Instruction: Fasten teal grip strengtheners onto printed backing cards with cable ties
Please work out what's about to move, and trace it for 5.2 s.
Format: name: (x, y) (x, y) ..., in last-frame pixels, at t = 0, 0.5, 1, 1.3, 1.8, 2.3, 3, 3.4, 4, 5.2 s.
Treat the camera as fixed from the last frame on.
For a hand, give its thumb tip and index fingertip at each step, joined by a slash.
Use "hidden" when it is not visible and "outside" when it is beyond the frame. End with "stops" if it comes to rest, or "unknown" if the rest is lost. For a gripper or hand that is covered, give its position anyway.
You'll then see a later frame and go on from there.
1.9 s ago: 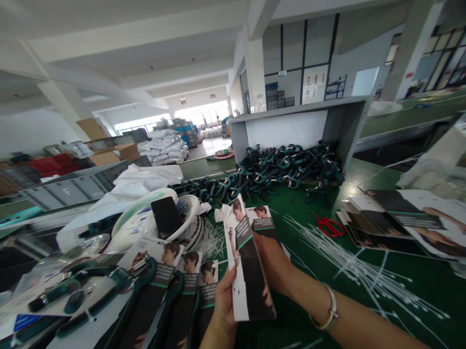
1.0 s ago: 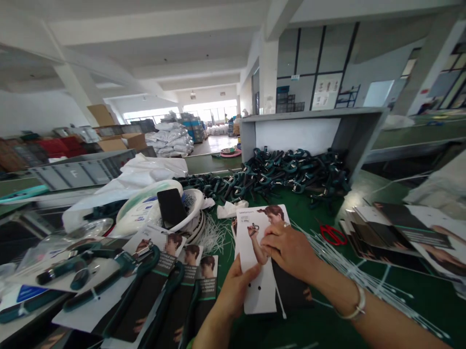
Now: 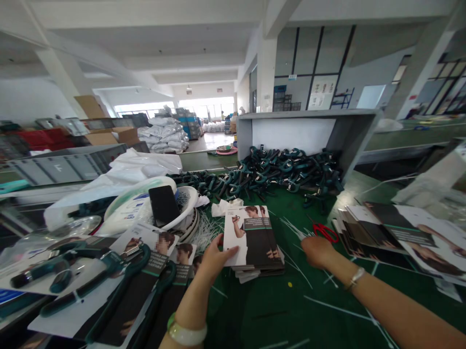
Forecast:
printed backing card: (251, 240) (250, 241) (247, 239) (248, 240) (243, 241) (241, 239) (248, 244) (260, 228) (262, 232) (244, 238)
white cable tie: hidden hidden hidden hidden hidden hidden (252, 216) (257, 207) hidden (235, 219)
white cable tie: hidden hidden (305, 229) (286, 240) (257, 250) (250, 254) (247, 257) (251, 232) (275, 241) (236, 252)
left hand: (238, 245)/(231, 235) (239, 250)/(230, 239) (234, 247)/(227, 237) (239, 251)/(227, 237) (238, 255)/(229, 238) (236, 248)/(231, 237) (251, 254)/(252, 253) (260, 239)/(262, 243) (277, 242)/(274, 248) (240, 252)/(241, 254)

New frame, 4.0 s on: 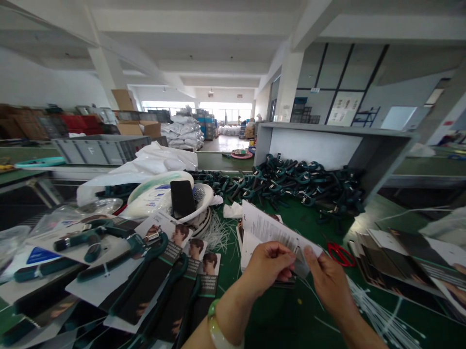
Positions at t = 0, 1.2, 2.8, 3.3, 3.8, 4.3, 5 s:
printed backing card: (282, 240) (263, 243) (273, 244) (270, 246) stops
teal grip strengthener: hidden hidden (284, 202) (269, 226) (268, 241) (270, 241) (265, 241)
white cable tie: hidden (252, 223) (258, 229) (254, 227) (248, 221) (269, 231) (266, 239)
white cable tie: (296, 252) (251, 256) (244, 252) (243, 251) hidden hidden hidden
left hand: (299, 253)/(293, 259) (256, 257)/(256, 259) (254, 250)/(248, 235) (254, 251)/(248, 235) (249, 221)/(246, 215) (273, 226)/(274, 225) (263, 235)/(269, 238)
right hand: (303, 250)/(294, 245) (275, 269)/(262, 257) (305, 208)/(297, 207) (286, 226)/(280, 221) (282, 249)/(277, 241) (275, 244)/(272, 247) (269, 239)/(271, 244)

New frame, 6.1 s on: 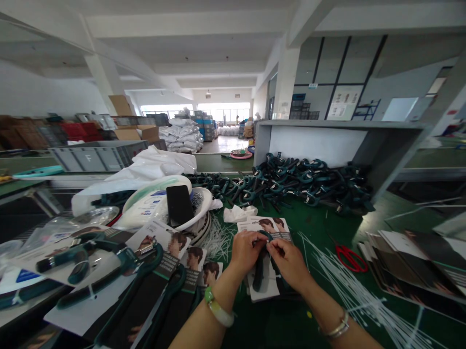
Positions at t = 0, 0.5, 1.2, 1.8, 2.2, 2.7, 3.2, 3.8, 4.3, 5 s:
left hand: (264, 241)/(269, 241) (263, 242)/(268, 239) (270, 239)/(271, 242) (263, 250)/(263, 245) (272, 248)/(264, 241) (273, 247)/(268, 245) (243, 263)/(242, 259) (247, 263)/(253, 259) stops
right hand: (268, 244)/(269, 252) (267, 244)/(269, 251) (268, 243)/(264, 243) (275, 258)/(270, 262) (276, 259)/(272, 264) (275, 264)/(274, 271) (276, 278)/(276, 280) (262, 260)/(261, 262) (261, 262)/(261, 266) (261, 262)/(261, 267)

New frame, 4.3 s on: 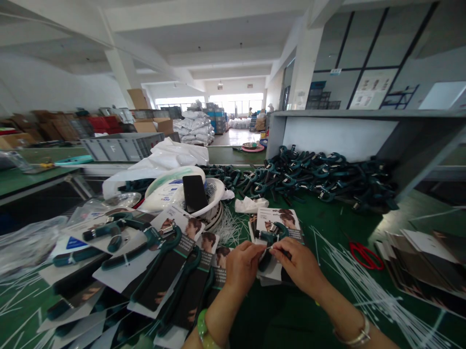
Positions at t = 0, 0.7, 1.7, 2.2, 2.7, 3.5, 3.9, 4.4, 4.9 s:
printed backing card: (280, 244) (280, 244) (282, 245) (286, 245) (291, 248) (294, 248) (290, 248) (293, 256) (297, 257)
teal grip strengthener: (276, 240) (276, 240) (279, 239) (285, 241) (290, 243) (293, 242) (291, 242) (299, 250) (306, 251)
white cable tie: (268, 248) (268, 249) (279, 246) (276, 254) (283, 261) (285, 255) (287, 253) (296, 268) hidden
left hand: (259, 250)/(266, 248) (259, 251)/(266, 248) (267, 256)/(270, 247) (264, 253)/(262, 249) (276, 249)/(269, 246) (278, 248)/(272, 249) (281, 253)/(272, 256) (291, 259)/(279, 257) (305, 258)/(304, 247)
right hand: (272, 249)/(271, 253) (271, 250)/(271, 255) (291, 242)/(289, 244) (283, 263)/(283, 268) (289, 265)/(285, 270) (304, 252)/(298, 240) (297, 251)/(292, 251) (305, 274)/(301, 271) (307, 272)/(305, 276)

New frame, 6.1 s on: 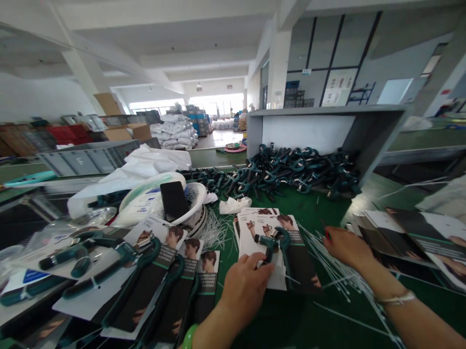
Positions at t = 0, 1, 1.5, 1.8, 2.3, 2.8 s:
red-handled scissors: (329, 236) (316, 231) (304, 251) (303, 249) (300, 251) (299, 254)
left hand: (264, 276)/(275, 267) (277, 258)/(277, 257) (271, 251)/(272, 260) (270, 249)/(270, 258) (274, 250)/(273, 259) (276, 252)/(277, 258)
right hand: (323, 238)/(323, 236) (320, 236)/(314, 223) (320, 256)/(304, 248) (320, 254)/(302, 247) (318, 255)/(301, 249) (309, 256)/(299, 251)

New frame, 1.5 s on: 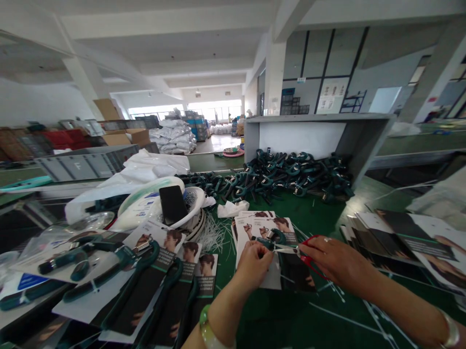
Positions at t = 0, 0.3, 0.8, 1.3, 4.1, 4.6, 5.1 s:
red-handled scissors: (299, 252) (297, 250) (295, 252) (294, 255) (341, 238) stops
printed backing card: hidden hidden hidden hidden (265, 244) (260, 240) (255, 237)
white cable tie: hidden hidden hidden hidden hidden (290, 234) (275, 268)
left hand: (268, 253)/(269, 261) (267, 251)/(267, 259) (270, 252)/(269, 260) (273, 253)/(273, 260) (230, 254)/(227, 249) (243, 241)/(237, 239) (249, 248)/(240, 234)
right hand: (314, 256)/(298, 249) (314, 255)/(297, 248) (312, 255)/(296, 251) (304, 257)/(294, 252) (287, 237)/(289, 233) (291, 240)/(293, 241) (275, 270)/(281, 278)

